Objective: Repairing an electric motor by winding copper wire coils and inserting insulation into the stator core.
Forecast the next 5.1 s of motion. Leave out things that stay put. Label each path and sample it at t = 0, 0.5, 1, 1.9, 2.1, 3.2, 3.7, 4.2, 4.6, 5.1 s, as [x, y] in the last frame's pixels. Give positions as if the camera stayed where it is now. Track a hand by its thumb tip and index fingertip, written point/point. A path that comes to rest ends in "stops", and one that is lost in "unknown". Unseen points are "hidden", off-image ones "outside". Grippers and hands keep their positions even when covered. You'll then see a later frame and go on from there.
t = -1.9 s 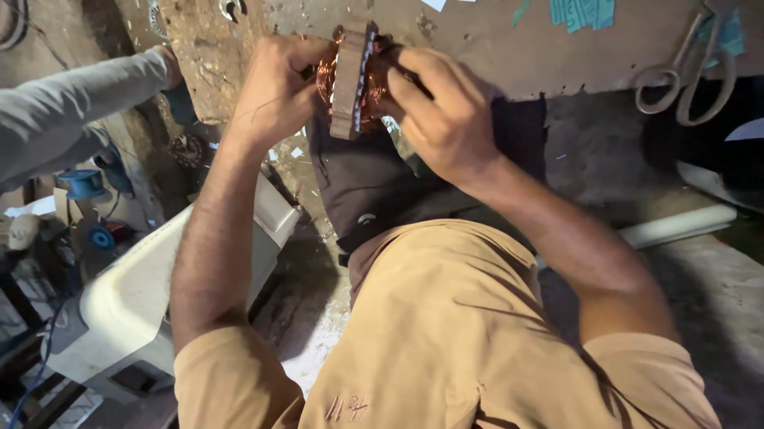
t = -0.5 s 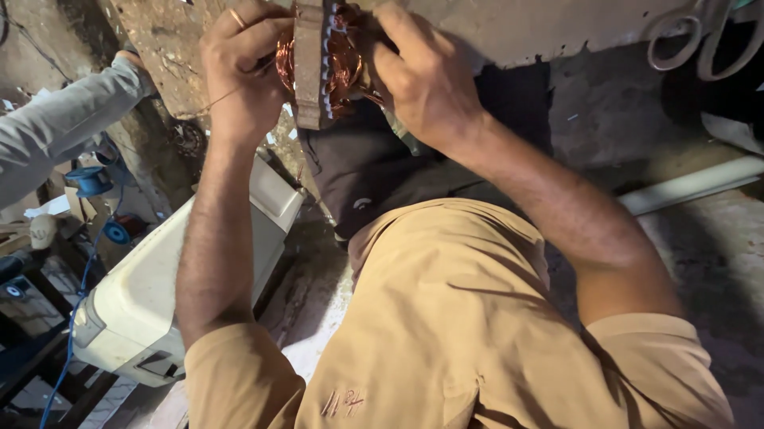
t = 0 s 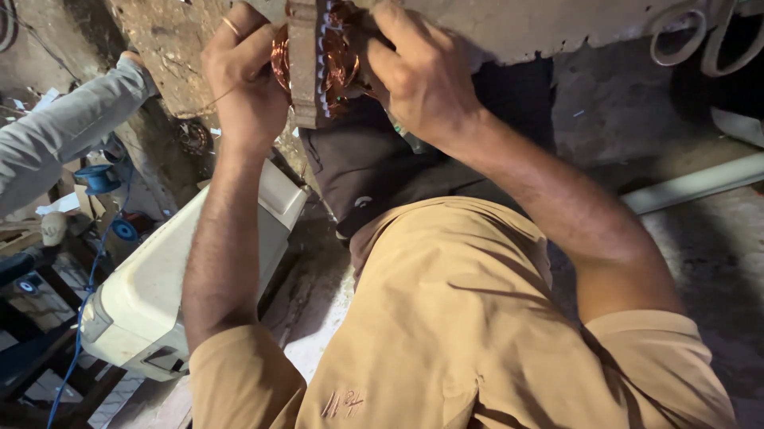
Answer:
left hand: [293, 41]/[292, 28] [281, 45]/[282, 27] [302, 30]/[293, 5] [278, 60]/[281, 46] [292, 55]/[291, 48] [330, 49]/outside [340, 48]/[330, 6] [303, 13]/outside [338, 41]/[326, 3] [333, 44]/outside
right hand: [383, 53]/[378, 46] [371, 55]/[373, 51] [377, 53]/[371, 42] [368, 98]/[356, 89] [360, 108]/[358, 99] [415, 116]/[406, 100] [427, 100]/[411, 96] [448, 78]/[444, 70] [453, 102]/[442, 86] [426, 100]/[412, 94]

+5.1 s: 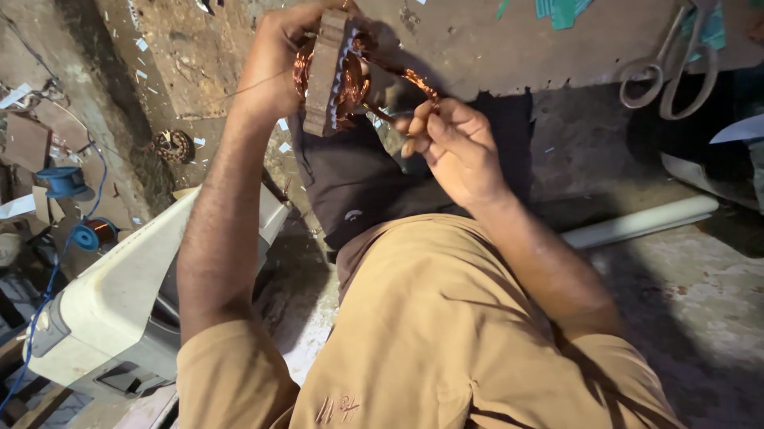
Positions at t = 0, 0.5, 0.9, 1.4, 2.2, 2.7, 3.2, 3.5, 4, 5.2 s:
stator core with copper windings: [328, 73] [314, 88] [323, 86] [335, 86] [340, 76] [334, 77] [339, 68] stops
left hand: [353, 63]/[352, 21] [350, 65]/[333, 16] [346, 57]/[327, 12] [347, 71]/[361, 16] [324, 61]/[313, 39] [324, 89]/[323, 76] [309, 61]/[305, 64] [333, 84]/[328, 73] [324, 74]/[325, 72] [299, 72]/[296, 78]
right hand: [437, 119]/[425, 114] [459, 133]/[442, 115] [429, 75]/[412, 34] [401, 100]/[397, 100] [378, 110]/[372, 93] [371, 103]/[370, 85] [371, 107]/[369, 92] [378, 111]/[364, 94] [372, 103]/[373, 87] [369, 102]/[378, 93]

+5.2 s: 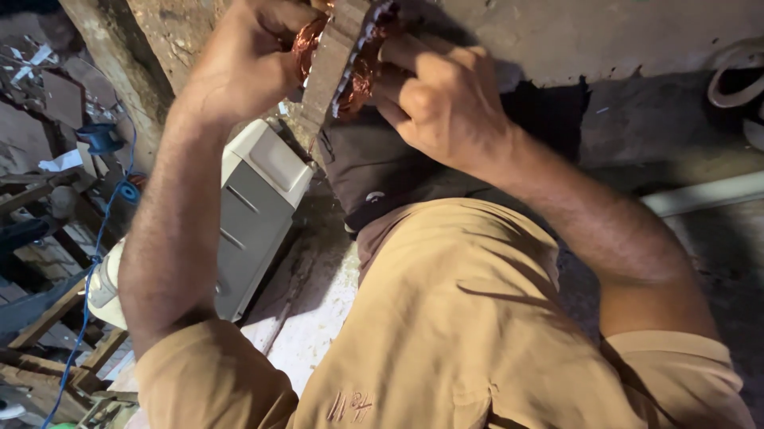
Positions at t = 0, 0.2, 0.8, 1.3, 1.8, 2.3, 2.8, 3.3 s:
stator core with copper windings: [339, 55] [341, 57] [333, 58] [329, 60] [322, 56] [315, 51] [324, 58] [321, 60]
left hand: [302, 58]/[299, 68] [322, 66]/[330, 62] [311, 64]/[302, 71] [308, 52]/[301, 65] [302, 48]/[298, 58] [305, 46]/[310, 41] [309, 54]/[317, 31] [302, 48]/[304, 27]
right hand: [381, 96]/[392, 85] [386, 106]/[399, 92] [376, 95]/[384, 81] [368, 86]/[375, 68] [360, 93]/[367, 68] [356, 91]/[364, 66] [360, 94]/[359, 67] [356, 94]/[358, 62]

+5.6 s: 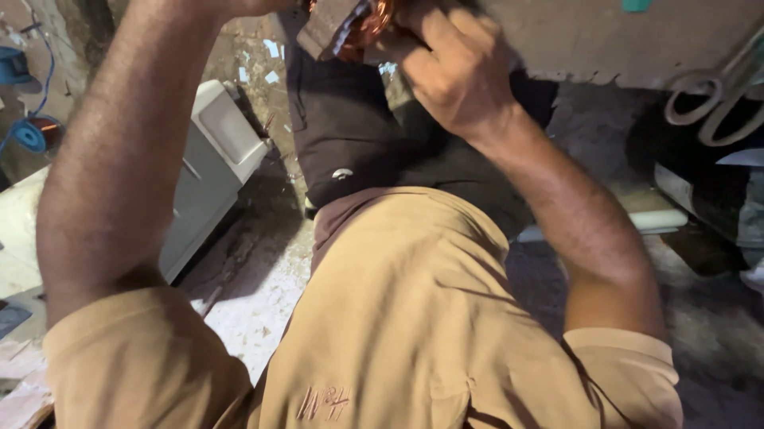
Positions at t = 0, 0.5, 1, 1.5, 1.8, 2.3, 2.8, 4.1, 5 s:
stator core with copper windings: [344, 19] [361, 17] [354, 9] [377, 7] [377, 7] [377, 7] [387, 16] [359, 13] [357, 14]
small white insulation paper piece: hidden hidden hidden [433, 126] [424, 140] [422, 149] hidden hidden hidden
right hand: [403, 54]/[402, 48] [396, 62]/[391, 51] outside [446, 123]/[454, 116] [426, 146]/[436, 127] [437, 150]/[442, 138] [411, 65]/[420, 48] [412, 59]/[417, 46] [415, 65]/[410, 49]

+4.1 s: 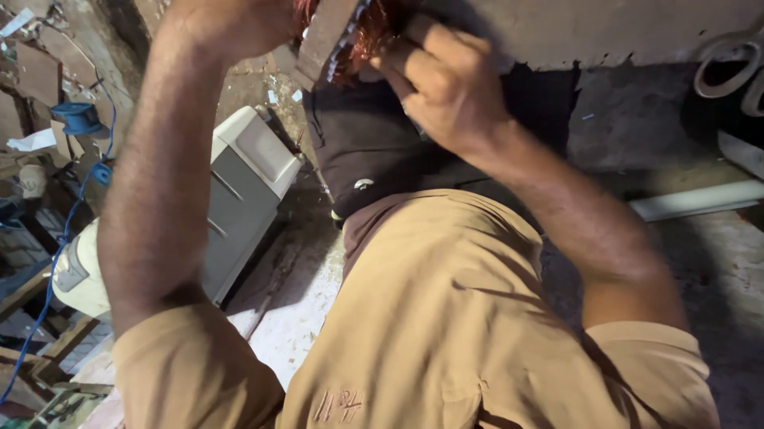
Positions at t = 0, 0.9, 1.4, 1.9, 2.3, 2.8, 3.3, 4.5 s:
stator core with copper windings: [334, 30] [333, 31] [331, 33] [333, 22] [334, 15] [339, 15] [331, 14] [327, 12]
left hand: [301, 7]/[300, 9] [288, 11]/[280, 11] [296, 34]/[302, 3] [296, 27]/outside [304, 19]/outside [296, 27]/outside [290, 18]/outside [325, 3]/outside
right hand: [386, 66]/[388, 54] [394, 71]/[384, 57] [400, 59]/[411, 45] [375, 8]/outside [391, 5]/outside [383, 9]/outside [380, 8]/outside [381, 8]/outside

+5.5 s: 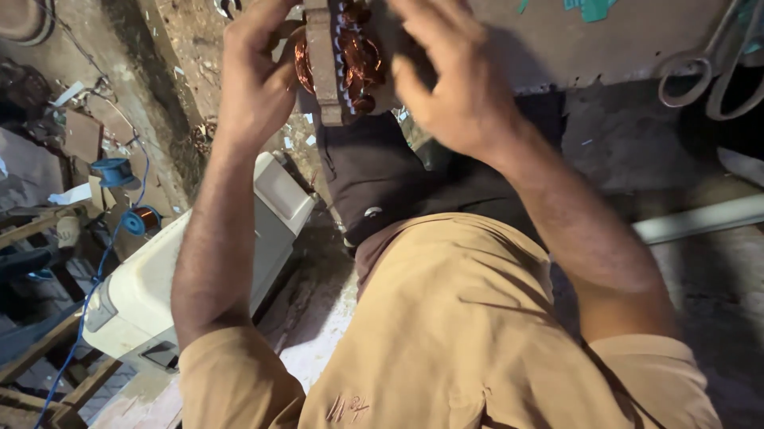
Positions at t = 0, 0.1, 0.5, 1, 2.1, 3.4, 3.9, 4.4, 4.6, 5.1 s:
left hand: [309, 50]/outside [309, 59]/outside [313, 56]/outside [308, 47]/[320, 59] [331, 54]/[335, 63] [320, 70]/[325, 44] [326, 68]/[329, 55] [333, 66]/[329, 63] [329, 69]/[322, 71] [325, 64]/[324, 56]
right hand: [401, 56]/outside [387, 76]/outside [390, 22]/outside [368, 71]/[380, 41] [381, 94]/[385, 67] [387, 53]/[386, 49] [397, 42]/[387, 45] [395, 50]/[387, 42] [390, 52]/[385, 33] [370, 62]/[388, 59]

